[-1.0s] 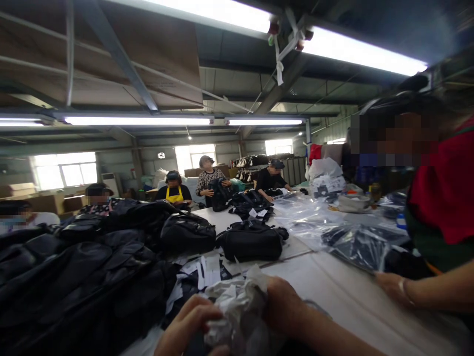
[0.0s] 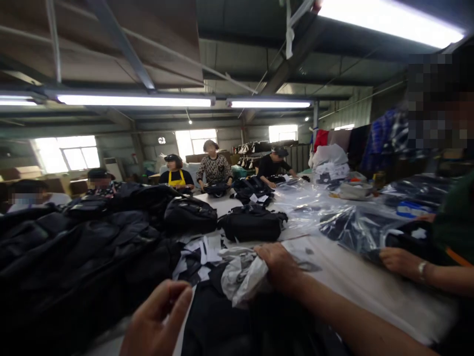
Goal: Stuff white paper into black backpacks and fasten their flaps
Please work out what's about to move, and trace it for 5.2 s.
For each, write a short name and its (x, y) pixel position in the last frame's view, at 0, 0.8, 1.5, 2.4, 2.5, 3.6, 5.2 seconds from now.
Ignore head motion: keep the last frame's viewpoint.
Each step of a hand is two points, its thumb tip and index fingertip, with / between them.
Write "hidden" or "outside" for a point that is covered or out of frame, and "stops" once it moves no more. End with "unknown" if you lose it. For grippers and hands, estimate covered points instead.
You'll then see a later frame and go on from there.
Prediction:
crumpled white paper: (243, 274) (211, 285) (254, 235) (248, 269) (245, 264) (223, 292) (219, 301)
black backpack with flap pockets: (248, 321) (248, 321) (255, 350) (255, 326) (252, 337) (255, 321) (250, 326)
right hand: (258, 266)/(254, 260) (235, 306)/(218, 288) (229, 278)/(230, 265) (220, 319)/(218, 316) (225, 319)/(221, 319) (226, 323)/(220, 352) (229, 306)/(221, 291)

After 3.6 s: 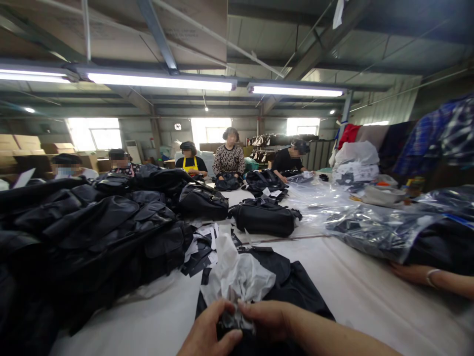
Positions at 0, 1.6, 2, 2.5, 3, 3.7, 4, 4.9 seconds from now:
crumpled white paper: (237, 278) (232, 285) (234, 287) (236, 290) (238, 292) (249, 311) (241, 306) hidden
black backpack with flap pockets: (270, 311) (264, 315) hidden hidden hidden (262, 346) (262, 342) (258, 354)
left hand: (235, 337)/(236, 319) (229, 328)/(231, 327) unknown
right hand: (241, 307)/(232, 332) (242, 291)/(235, 276) unknown

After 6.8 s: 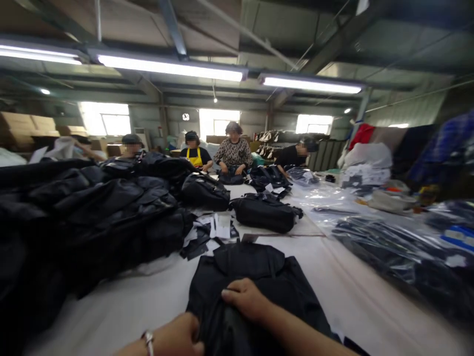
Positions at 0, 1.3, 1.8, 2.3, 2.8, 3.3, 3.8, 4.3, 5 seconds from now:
black backpack with flap pockets: (252, 311) (242, 322) (246, 274) (242, 310) (237, 328) (253, 335) (252, 326) (247, 311) (254, 328)
right hand: (220, 297)/(238, 305) (223, 299)/(231, 299) (236, 298)/(239, 296) (230, 328)/(229, 329) (238, 335)/(231, 345) (230, 299)/(229, 299) (239, 354)/(226, 322) (236, 268)/(237, 269) (229, 304)/(225, 308)

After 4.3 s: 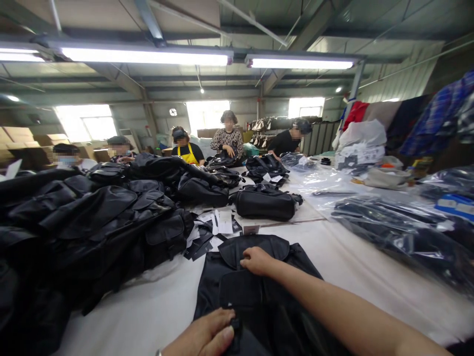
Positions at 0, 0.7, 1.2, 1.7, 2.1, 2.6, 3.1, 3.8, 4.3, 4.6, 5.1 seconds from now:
black backpack with flap pockets: (258, 305) (267, 323) (272, 323) (272, 322) (266, 321) stops
left hand: (237, 331)/(249, 313) (243, 338)/(242, 321) (239, 345)/(240, 327) (240, 335)/(240, 301) (237, 337)/(237, 301) (233, 334)/(234, 308) (234, 331)/(234, 311) (234, 325)/(241, 318) (240, 327)/(242, 329) (241, 325)/(243, 336) (241, 320)/(239, 332)
right hand: (243, 262)/(244, 263) (239, 302)/(235, 306) (246, 301)/(239, 305) (240, 280)/(240, 293) (240, 294)/(240, 286) (236, 303)/(236, 293) (238, 291)/(239, 285) (249, 321)/(238, 314) (238, 293)/(244, 308) (246, 280)/(248, 299) (251, 277)/(247, 295)

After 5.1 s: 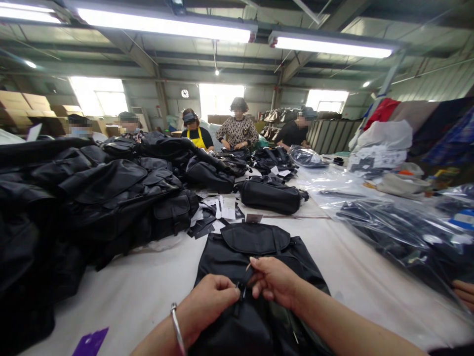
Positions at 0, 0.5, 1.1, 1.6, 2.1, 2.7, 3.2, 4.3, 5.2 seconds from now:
left hand: (239, 294)/(236, 304) (239, 295)/(235, 304) (240, 299)/(235, 303) (238, 299)/(232, 305) (227, 303)/(231, 301) (227, 305)/(233, 306) (228, 302)/(234, 303) (227, 303)/(229, 310) (223, 306)/(225, 311)
right hand: (250, 259)/(246, 274) (249, 258)/(246, 272) (243, 258)/(247, 276) (242, 303)/(244, 308) (247, 282)/(253, 309) (239, 286)/(245, 292) (236, 282)/(237, 289) (241, 295)/(242, 303) (233, 355)/outside

